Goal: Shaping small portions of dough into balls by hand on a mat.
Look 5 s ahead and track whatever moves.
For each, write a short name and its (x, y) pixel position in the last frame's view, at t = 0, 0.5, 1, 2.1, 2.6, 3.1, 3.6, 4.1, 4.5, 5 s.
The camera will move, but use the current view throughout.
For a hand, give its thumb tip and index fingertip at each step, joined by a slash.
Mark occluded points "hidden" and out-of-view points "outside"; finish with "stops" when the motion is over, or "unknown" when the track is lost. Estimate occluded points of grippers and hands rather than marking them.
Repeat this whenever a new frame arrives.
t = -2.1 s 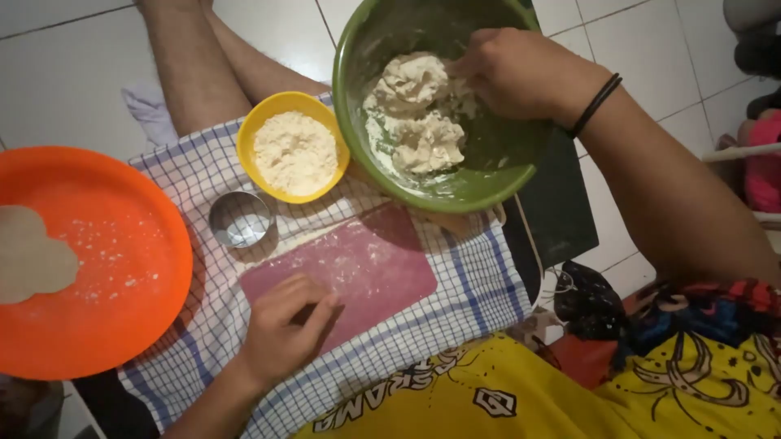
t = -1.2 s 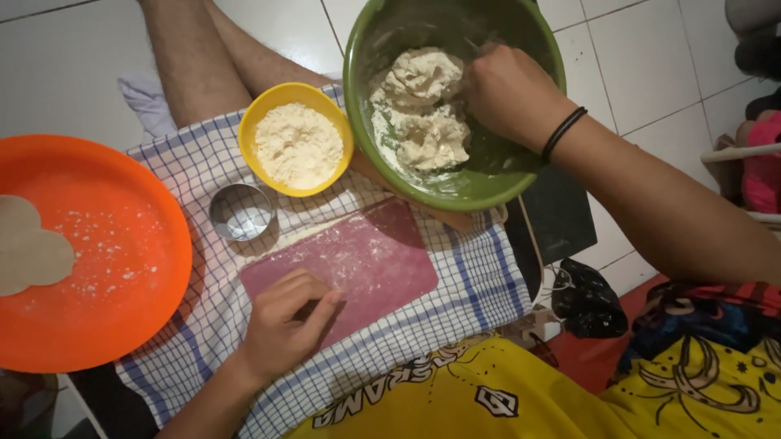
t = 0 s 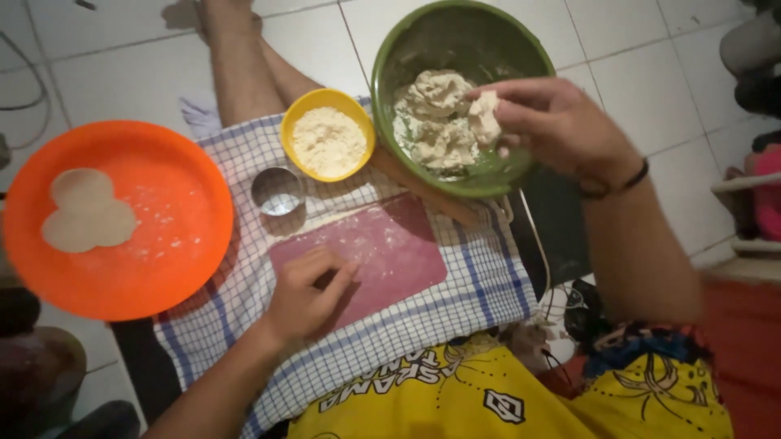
small piece of dough: (484, 116) (345, 269) (351, 289) (351, 279) (343, 289) (346, 300) (349, 286) (358, 286) (348, 285) (334, 284)
left hand: (353, 270)/(351, 279) (318, 270)/(318, 286) (332, 270)/(331, 286) (303, 260)/(325, 259) (303, 254)/(322, 248) (306, 252)/(321, 247) (309, 257)/(324, 248) (301, 253)/(318, 248) stops
right hand: (499, 113)/(469, 98) (352, 263)/(335, 277) (333, 296)/(356, 301) (329, 299)/(325, 290) (332, 312)/(311, 288) (334, 311)/(347, 324) (334, 296)/(312, 288) (340, 310)/(335, 310) (341, 284)/(381, 303) (335, 296)/(305, 285)

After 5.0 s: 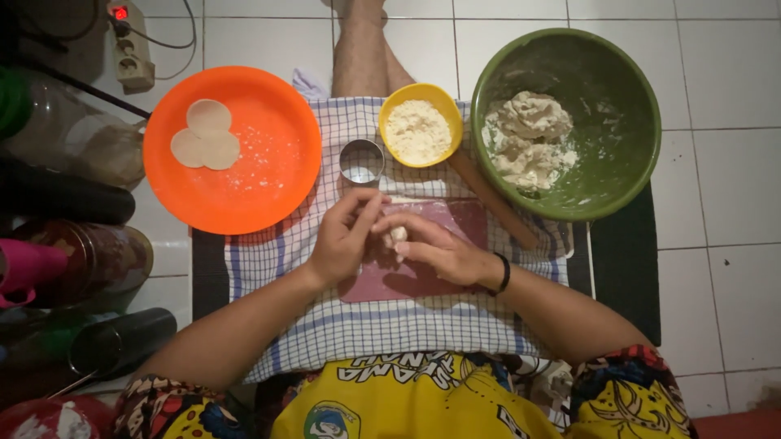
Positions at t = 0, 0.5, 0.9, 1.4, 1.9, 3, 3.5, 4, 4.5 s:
small piece of dough: (399, 237) (417, 216) (407, 235) (398, 249) hidden (392, 237) (406, 231) (408, 235) hidden
right hand: (398, 246)/(373, 231) (419, 228)/(401, 196) (405, 247)/(392, 229) (392, 252)/(373, 253) (398, 267)/(427, 286) (399, 227)/(379, 234) (391, 246)/(385, 236) (398, 241)/(381, 232) (412, 236)/(429, 273)

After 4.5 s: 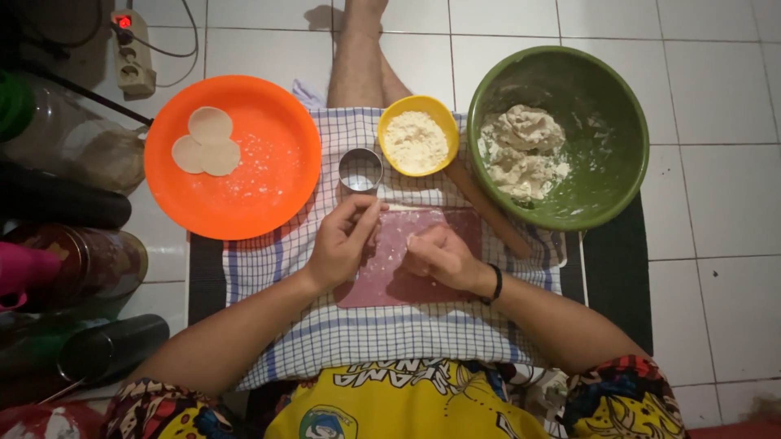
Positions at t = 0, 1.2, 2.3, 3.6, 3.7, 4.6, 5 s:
small piece of dough: hidden (417, 248) (407, 263) (388, 253) (384, 254) (411, 223) (413, 234)
right hand: (411, 242)/(427, 278) (396, 261)/(386, 254) (386, 289)/(382, 269) (401, 248)/(376, 245) (395, 256)/(377, 242) (415, 220)/(386, 226) (412, 228)/(399, 254)

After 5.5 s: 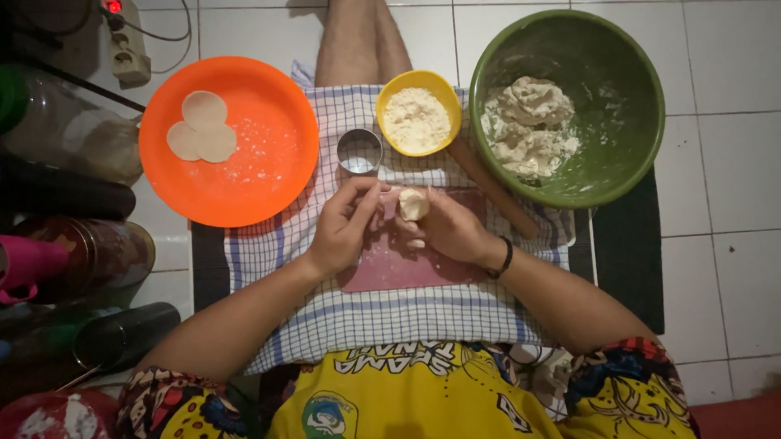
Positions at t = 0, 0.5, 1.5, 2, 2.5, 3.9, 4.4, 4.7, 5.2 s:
small piece of dough: (412, 204) (408, 213) (427, 229) (593, 119) hidden (596, 98) (399, 250) (397, 224) (400, 216)
left hand: (372, 190)/(389, 188) (372, 192)/(387, 185) (394, 199)/(406, 199) (400, 202)/(409, 197) (400, 202)/(408, 199) (398, 209)/(406, 208) (382, 194)/(397, 194) (392, 201)/(404, 199) (386, 200)/(396, 196)
right hand: (431, 185)/(389, 196) (405, 215)/(406, 234) (436, 247)/(429, 220) (582, 127)/(582, 111) (580, 157)/(596, 145) (595, 113)/(596, 79) (399, 260)/(389, 232) (394, 235)/(389, 212) (395, 236)/(391, 207)

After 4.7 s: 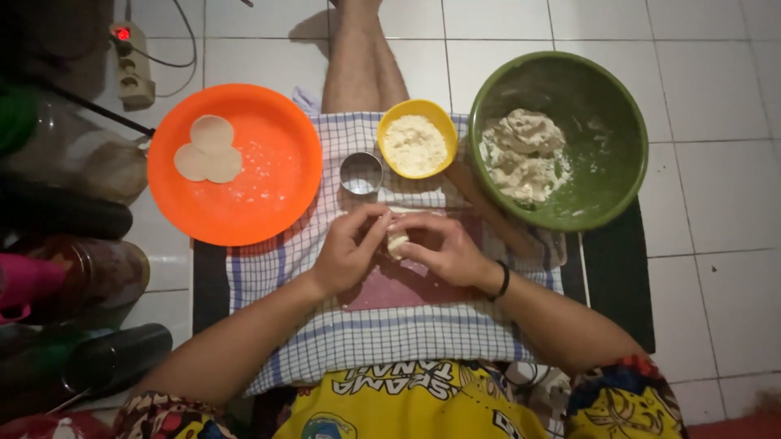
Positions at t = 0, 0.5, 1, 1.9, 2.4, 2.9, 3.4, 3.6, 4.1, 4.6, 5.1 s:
small piece of dough: (397, 241) (399, 234) (398, 250) (396, 239) (392, 245) (393, 240) (398, 236) (397, 240) (409, 248) (406, 244) (414, 247)
right hand: (393, 252)/(388, 230) (394, 253)/(390, 225) (387, 261)/(384, 234) (394, 262)/(387, 223) (389, 258)/(383, 241) (394, 259)/(385, 227) (396, 256)/(386, 221) (397, 254)/(385, 228) (395, 262)/(387, 253) (389, 262)/(381, 237) (393, 275)/(386, 248)

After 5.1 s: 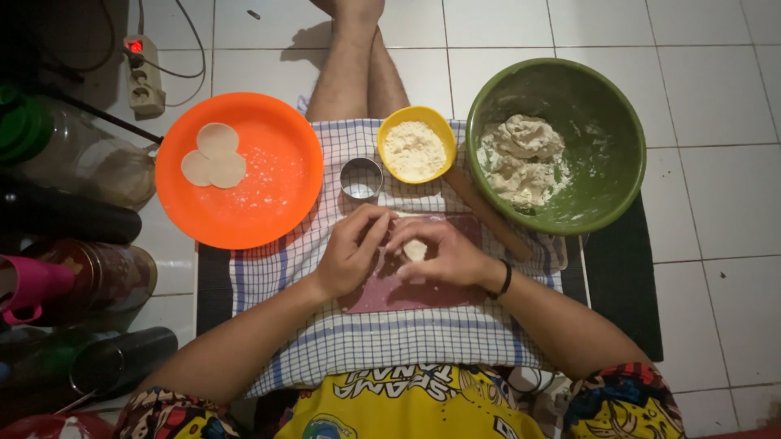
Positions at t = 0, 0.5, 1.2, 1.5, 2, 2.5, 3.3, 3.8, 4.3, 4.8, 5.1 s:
small piece of dough: (415, 250) (413, 252) (411, 255) (395, 253) (402, 250) (396, 250) (392, 252) (401, 246) (399, 247) (412, 244) (415, 261)
right hand: (394, 278)/(387, 250) (404, 244)/(393, 259) (409, 259)/(420, 281) (391, 267)/(381, 250) (395, 258)/(378, 246) (393, 259)/(378, 242) (387, 274)/(375, 238) (395, 246)/(382, 248) (392, 267)/(380, 238) (391, 266)/(387, 243) (391, 278)/(398, 270)

